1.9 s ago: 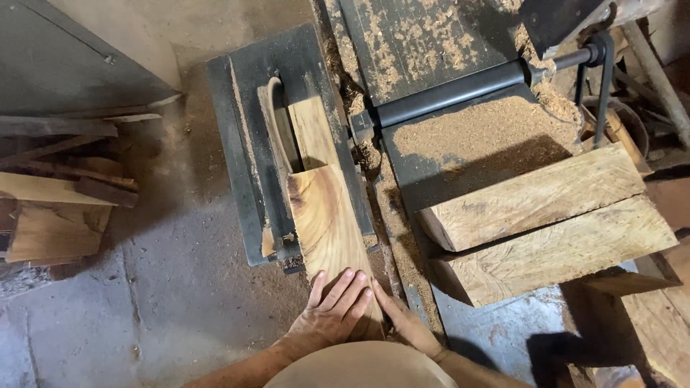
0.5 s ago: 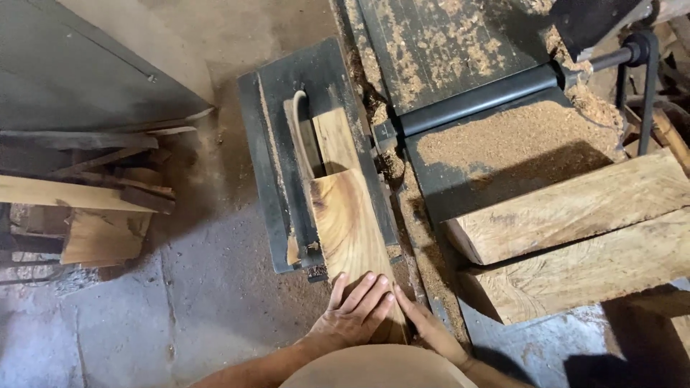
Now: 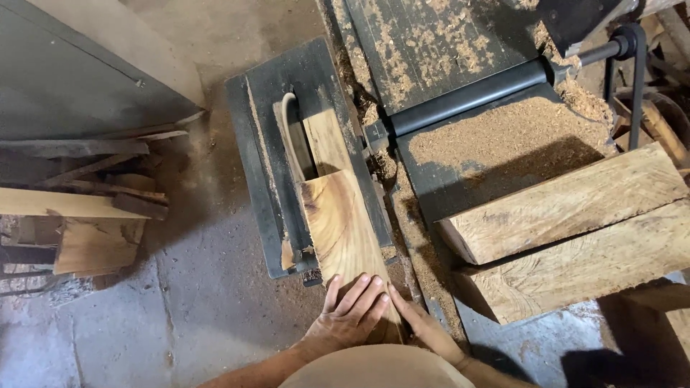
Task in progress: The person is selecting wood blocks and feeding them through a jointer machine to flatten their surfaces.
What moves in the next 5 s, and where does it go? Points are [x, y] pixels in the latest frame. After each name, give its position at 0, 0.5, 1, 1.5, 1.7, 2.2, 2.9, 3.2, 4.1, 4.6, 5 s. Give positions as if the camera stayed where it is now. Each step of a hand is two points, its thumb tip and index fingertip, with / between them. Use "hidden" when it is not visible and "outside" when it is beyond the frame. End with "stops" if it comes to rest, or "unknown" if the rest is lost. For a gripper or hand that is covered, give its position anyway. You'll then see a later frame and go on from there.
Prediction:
thick wood block with orange swirl grain: [344, 240] [343, 238] [342, 236] [343, 235] [343, 235] [340, 241] [345, 253] [347, 246] [347, 225] [346, 230] [339, 233]
left hand: [375, 305]/[386, 295] [372, 307]/[385, 293] [372, 303]/[384, 291] [373, 304]/[384, 291] [372, 303]/[384, 291] [377, 347]/[378, 296] [381, 349]/[388, 309] [383, 340]/[389, 304] [368, 302]/[375, 284] [363, 302]/[369, 287] [358, 335]/[363, 302]
right hand: [393, 336]/[388, 290] [390, 336]/[385, 289] [388, 337]/[384, 288] [389, 334]/[384, 288] [387, 337]/[386, 287] [391, 341]/[389, 282] [386, 363]/[399, 292] [385, 353]/[402, 287] [403, 306]/[403, 279] [401, 319]/[405, 279] [394, 330]/[406, 276]

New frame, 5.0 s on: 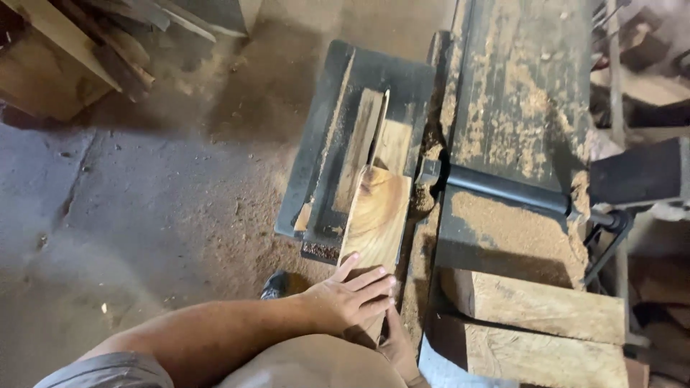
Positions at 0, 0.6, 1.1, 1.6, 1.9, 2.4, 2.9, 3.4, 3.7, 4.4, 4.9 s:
thick wood block with orange swirl grain: [374, 231] [377, 229] [376, 223] [377, 222] [378, 222] [378, 218] [379, 214] [377, 211] [380, 207] [387, 200] [383, 195]
left hand: [379, 324]/[390, 299] [380, 318]/[391, 298] [375, 311]/[388, 296] [376, 307]/[392, 291] [378, 300]/[392, 287] [374, 303]/[393, 286] [375, 309]/[395, 282] [374, 300]/[395, 277] [382, 275]/[404, 268] [385, 271]/[409, 262] [389, 257]/[410, 254]
right hand: [362, 335]/[391, 295] [362, 329]/[390, 288] [364, 326]/[386, 288] [367, 321]/[390, 285] [365, 319]/[387, 279] [374, 307]/[388, 278] [374, 306]/[387, 274] [380, 293]/[386, 271] [373, 306]/[385, 267] [382, 299]/[391, 258] [392, 277]/[388, 261]

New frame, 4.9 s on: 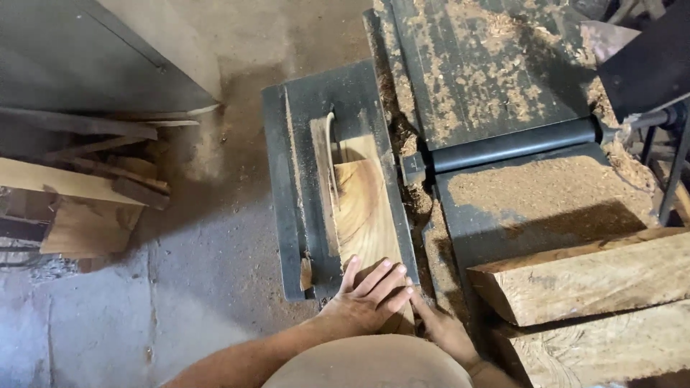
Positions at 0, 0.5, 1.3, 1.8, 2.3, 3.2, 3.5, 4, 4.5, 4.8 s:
thick wood block with orange swirl grain: [367, 226] [362, 227] [350, 255] [353, 273] [344, 277] [334, 275] [334, 263] [343, 249] [339, 242] [334, 243]
left hand: [392, 297]/[409, 289] [382, 302]/[398, 290] [365, 360]/[370, 308] [358, 359]/[358, 338] [351, 352]/[353, 329] [348, 347]/[348, 329] [350, 333]/[350, 316] [368, 322]/[343, 287] [362, 319]/[341, 289] [354, 319]/[338, 292]
right hand: [415, 305]/[409, 284] [407, 335]/[405, 282] [387, 352]/[386, 316] [380, 351]/[379, 301] [379, 350]/[372, 295] [368, 350]/[368, 287] [371, 337]/[369, 277] [374, 327]/[368, 269] [368, 323]/[365, 263] [367, 322]/[363, 260]

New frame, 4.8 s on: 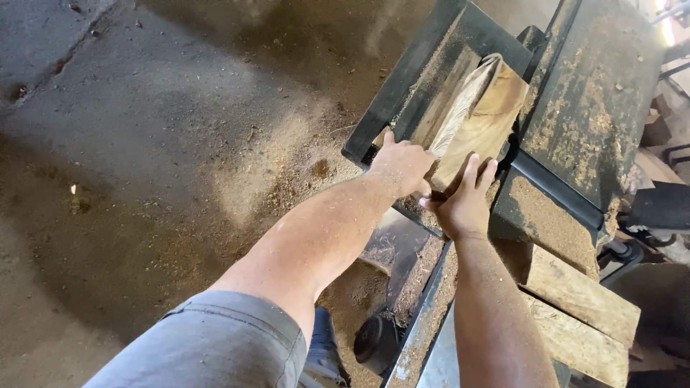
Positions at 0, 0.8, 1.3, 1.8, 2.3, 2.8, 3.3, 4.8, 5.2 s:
thick wood block with orange swirl grain: [482, 124] [484, 114] [488, 108] [485, 100] [484, 101] [486, 106] [496, 107] [496, 98] [494, 99]
left hand: [427, 193]/[424, 166] [435, 185]/[431, 154] [438, 178]/[434, 143] [440, 170]/[433, 142] [398, 144]/[389, 123] [398, 142]/[388, 121] [395, 138]/[389, 117] stops
right hand: [426, 205]/[479, 157] [433, 192]/[483, 145] [433, 182]/[485, 140] [433, 172]/[486, 132] [434, 176]/[485, 129] [437, 184]/[485, 139] [441, 180]/[488, 137] [443, 175]/[491, 130] [442, 173]/[491, 128]

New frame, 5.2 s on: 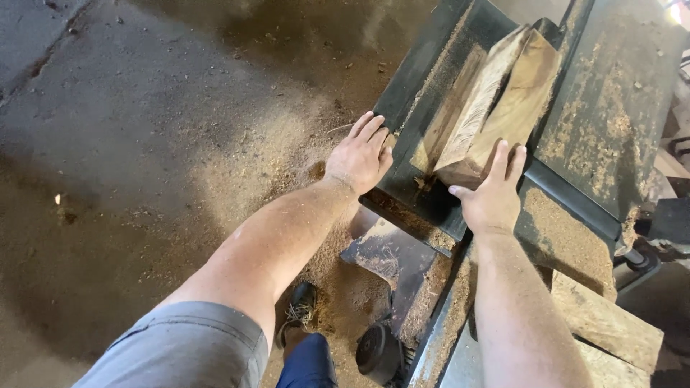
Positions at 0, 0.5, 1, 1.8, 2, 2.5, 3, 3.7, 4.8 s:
thick wood block with orange swirl grain: [508, 108] [509, 110] [509, 105] [508, 102] [506, 99] [507, 98] [508, 98] [513, 94] [513, 84]
right hand: [448, 191]/[504, 141] [452, 191]/[504, 139] [457, 190]/[506, 137] [455, 188]/[506, 134] [455, 188]/[506, 133] [456, 185]/[506, 131] [458, 181]/[507, 129] [462, 177]/[510, 123] [464, 171]/[511, 114]

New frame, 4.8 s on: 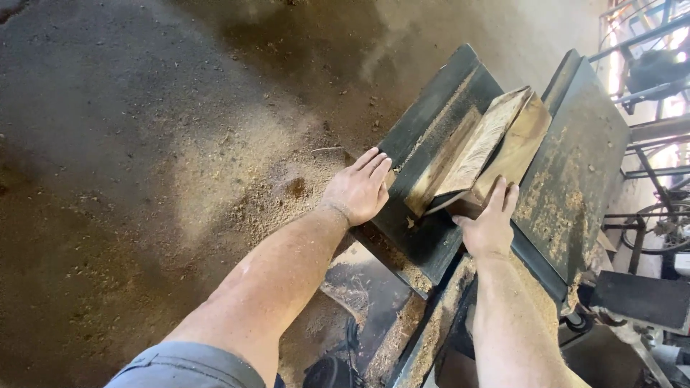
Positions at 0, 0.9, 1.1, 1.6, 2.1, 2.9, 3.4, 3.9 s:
thick wood block with orange swirl grain: [509, 154] [513, 162] [519, 160] [506, 163] [477, 210] [462, 224] [457, 225] [503, 198]
thin pale wood offcut: [481, 147] [481, 147] [481, 147] [481, 147] [481, 147] [482, 139] [459, 125] [435, 63]
left hand: [383, 186]/[387, 162] [385, 185]/[391, 161] [385, 183]/[393, 158] [388, 175]/[396, 150] [394, 167]/[398, 151] [579, 48]/[548, 49] [533, 40]/[518, 42] outside
right hand: [453, 222]/[502, 180] [458, 224]/[502, 184] [471, 219]/[502, 189] [503, 200]/[509, 203] [474, 271]/[471, 263] [466, 270]/[459, 274] [465, 269]/[456, 275] [449, 247]/[501, 258]

